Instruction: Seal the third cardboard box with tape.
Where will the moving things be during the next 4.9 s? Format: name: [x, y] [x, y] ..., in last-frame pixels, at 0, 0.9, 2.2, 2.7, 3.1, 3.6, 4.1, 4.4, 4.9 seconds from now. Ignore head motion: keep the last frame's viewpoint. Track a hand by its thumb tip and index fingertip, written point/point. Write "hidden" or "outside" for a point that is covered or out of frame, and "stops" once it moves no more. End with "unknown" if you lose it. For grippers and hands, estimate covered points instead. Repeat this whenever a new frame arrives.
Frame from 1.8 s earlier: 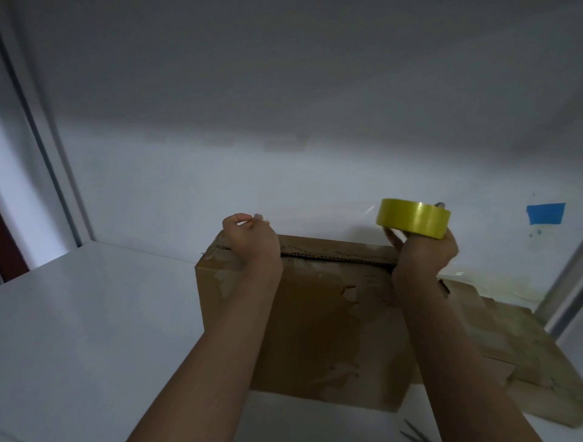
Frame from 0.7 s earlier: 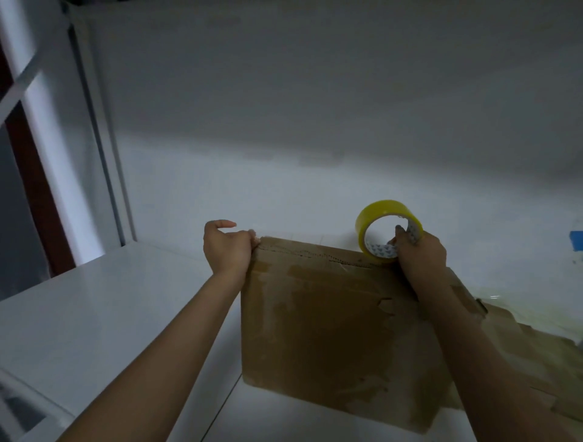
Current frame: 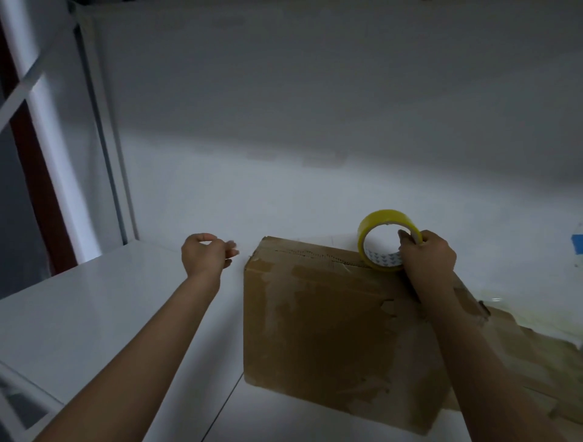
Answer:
yellow tape roll: [390, 241] [389, 242] [387, 246] [387, 246] [453, 255] [456, 261] [504, 287] [517, 286] [523, 307]
left hand: [216, 247]/[212, 237] [235, 266]/[247, 265] [342, 298]/[324, 237] stops
right hand: [404, 230]/[410, 250] [404, 232]/[404, 248] [398, 241]/[411, 252] [400, 247]/[399, 248] [481, 241]/[481, 232] [463, 254]/[471, 254] [527, 276]/[512, 275] [548, 275]/[536, 274] [542, 294]/[530, 292]

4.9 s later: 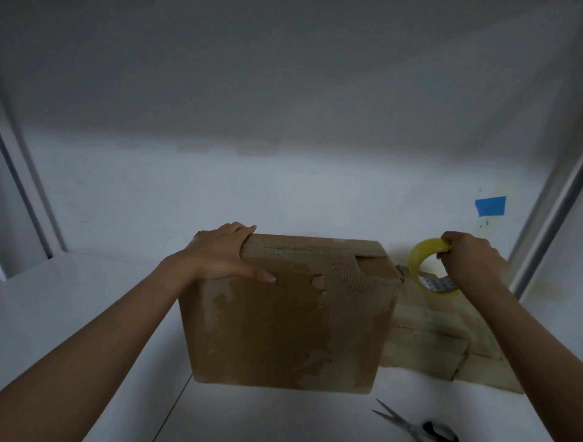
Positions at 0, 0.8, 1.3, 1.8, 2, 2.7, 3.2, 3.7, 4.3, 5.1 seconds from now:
large brown cardboard box: [287, 314] [287, 314] [287, 314] [279, 308] [267, 298] [256, 270] [271, 273] [246, 283] [246, 285] [248, 288]
yellow tape roll: [436, 266] [420, 291] [418, 300] [416, 298] [398, 274] [350, 190] [276, 157] [208, 170] [205, 174] [210, 174]
left hand: [273, 277]/[256, 225] [289, 283]/[275, 228] [377, 303]/[377, 237] [371, 302]/[375, 231] [349, 283]/[355, 210] [288, 226]/[280, 153] [217, 185]/[227, 173] [195, 199]/[203, 184] [196, 195]/[196, 178] [191, 195]/[193, 186]
right hand: [450, 253]/[440, 253] [430, 279]/[426, 284] [428, 293]/[422, 281] [411, 300]/[408, 313] [387, 283]/[374, 300] [356, 257]/[348, 260] [352, 212]/[360, 209] [305, 205]/[310, 203] [305, 181]/[320, 179] [226, 175]/[234, 176]

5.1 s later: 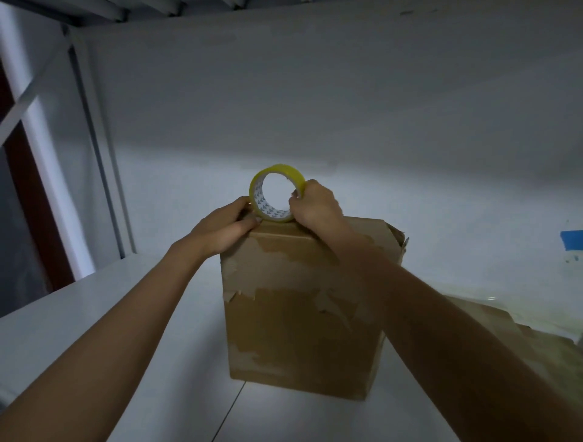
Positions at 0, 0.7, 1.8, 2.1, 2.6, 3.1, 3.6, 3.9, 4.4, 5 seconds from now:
yellow tape roll: [278, 193] [332, 198] [483, 225] [481, 229] [469, 249] [465, 249] [457, 259] [450, 269] [485, 239] [431, 290]
left hand: [262, 213]/[261, 203] [274, 213]/[280, 209] [273, 207]/[285, 210] [275, 203]/[284, 205] [284, 206]/[284, 212] [358, 209]/[348, 216] [429, 268]/[414, 241] [410, 258]/[404, 238] [412, 263]/[402, 246] [413, 263]/[404, 244]
right hand: [295, 195]/[300, 196] [341, 204]/[341, 192] [499, 220]/[488, 220] [490, 218]/[485, 218] [474, 232]/[445, 251] [472, 234]/[435, 248] [457, 260]/[423, 266] [447, 272]/[429, 273] [483, 245]/[473, 247] [422, 297]/[421, 298]

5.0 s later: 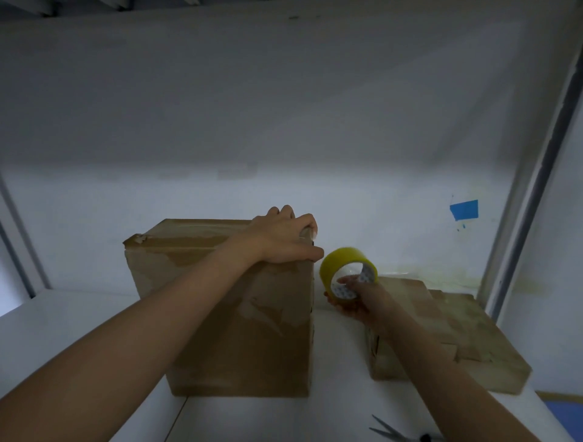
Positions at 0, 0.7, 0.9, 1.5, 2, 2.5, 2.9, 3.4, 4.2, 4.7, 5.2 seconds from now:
large brown cardboard box: [230, 308] [228, 307] [231, 308] [225, 308] [215, 304] [215, 293] [242, 321] [233, 335] stops
yellow tape roll: [349, 274] [334, 324] [332, 343] [328, 338] [332, 320] [329, 256] [303, 242] [269, 252] [324, 222] [366, 246] [365, 268]
left hand: [319, 253]/[314, 236] [326, 266]/[322, 240] [328, 270]/[325, 241] [319, 265]/[321, 243] [281, 240]/[295, 214] [208, 196]/[217, 178] [168, 252]/[185, 232] [191, 269]/[202, 252] [216, 276]/[202, 252] stops
right hand: [342, 282]/[341, 283] [348, 327]/[348, 311] [343, 332]/[342, 319] [332, 331]/[333, 303] [320, 328]/[317, 341] [324, 264]/[328, 278] [316, 247]/[336, 261] [281, 253]/[306, 266] [339, 206]/[331, 193] [376, 236]/[367, 221] [379, 254]/[367, 247]

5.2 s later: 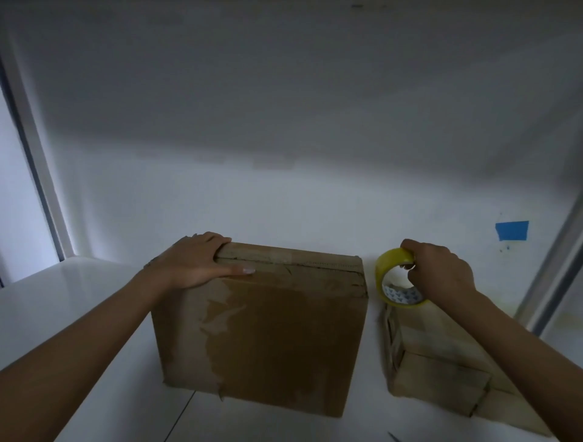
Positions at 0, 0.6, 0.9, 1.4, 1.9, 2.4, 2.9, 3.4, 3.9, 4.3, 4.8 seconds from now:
large brown cardboard box: [261, 326] [261, 327] [260, 328] [257, 324] [259, 321] [261, 319] [261, 319] [260, 322] [266, 311] [293, 289] [299, 309]
yellow tape roll: [402, 278] [397, 295] [389, 303] [390, 305] [388, 306] [386, 304] [378, 342] [372, 374] [395, 335] [421, 254] [384, 207]
left hand: [247, 269]/[234, 241] [249, 269]/[235, 241] [249, 269]/[234, 239] [352, 286]/[332, 247] [375, 315]/[368, 255] [373, 312]/[366, 256] [375, 313]/[367, 258] [365, 317]/[370, 261] [357, 272]/[366, 222] [304, 190]/[316, 157] [257, 201]/[272, 182]
right hand: [419, 266]/[406, 256] [408, 278]/[402, 276] [403, 289]/[396, 285] [403, 291]/[394, 285] [403, 298]/[397, 285] [382, 314]/[376, 308] [393, 348]/[394, 342] [395, 382]/[393, 375] [396, 346]/[375, 355] [437, 262]/[424, 279] [412, 207]/[417, 227]

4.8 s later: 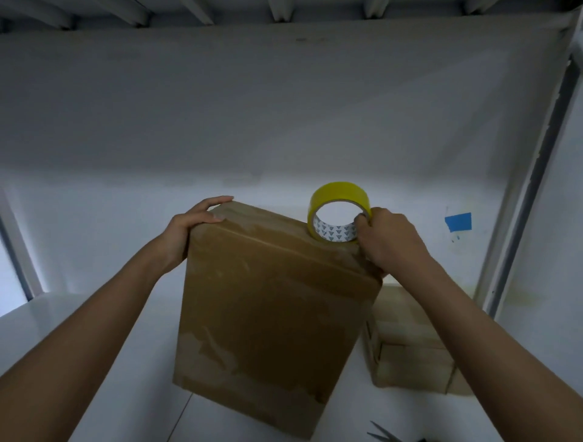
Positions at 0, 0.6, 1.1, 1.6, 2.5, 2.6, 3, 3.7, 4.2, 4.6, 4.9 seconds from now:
large brown cardboard box: [271, 314] [248, 322] [264, 321] [268, 318] [267, 318] [266, 319] [268, 318] [268, 318] [265, 320] [266, 330] [266, 330]
yellow tape roll: [339, 213] [288, 213] [288, 214] [294, 197] [381, 259] [380, 263] [380, 270] [374, 255] [322, 228] [299, 218] [291, 225]
left hand: [224, 219]/[237, 201] [241, 225]/[245, 227] [266, 226]/[264, 226] [276, 229]/[266, 224] [258, 201]/[267, 221] [257, 204]/[266, 222] [264, 214]/[269, 223] [332, 270]/[320, 247] [325, 230]/[298, 207] [311, 198]/[284, 208] [325, 203]/[291, 208]
right hand: [361, 212]/[368, 228] [308, 212]/[319, 220] [297, 217]/[313, 210] [292, 184]/[319, 203] [334, 234]/[380, 242] [333, 238]/[378, 247] [332, 242]/[372, 260] [336, 211]/[360, 241] [318, 190]/[310, 201] [302, 185]/[293, 188] [288, 185]/[273, 198]

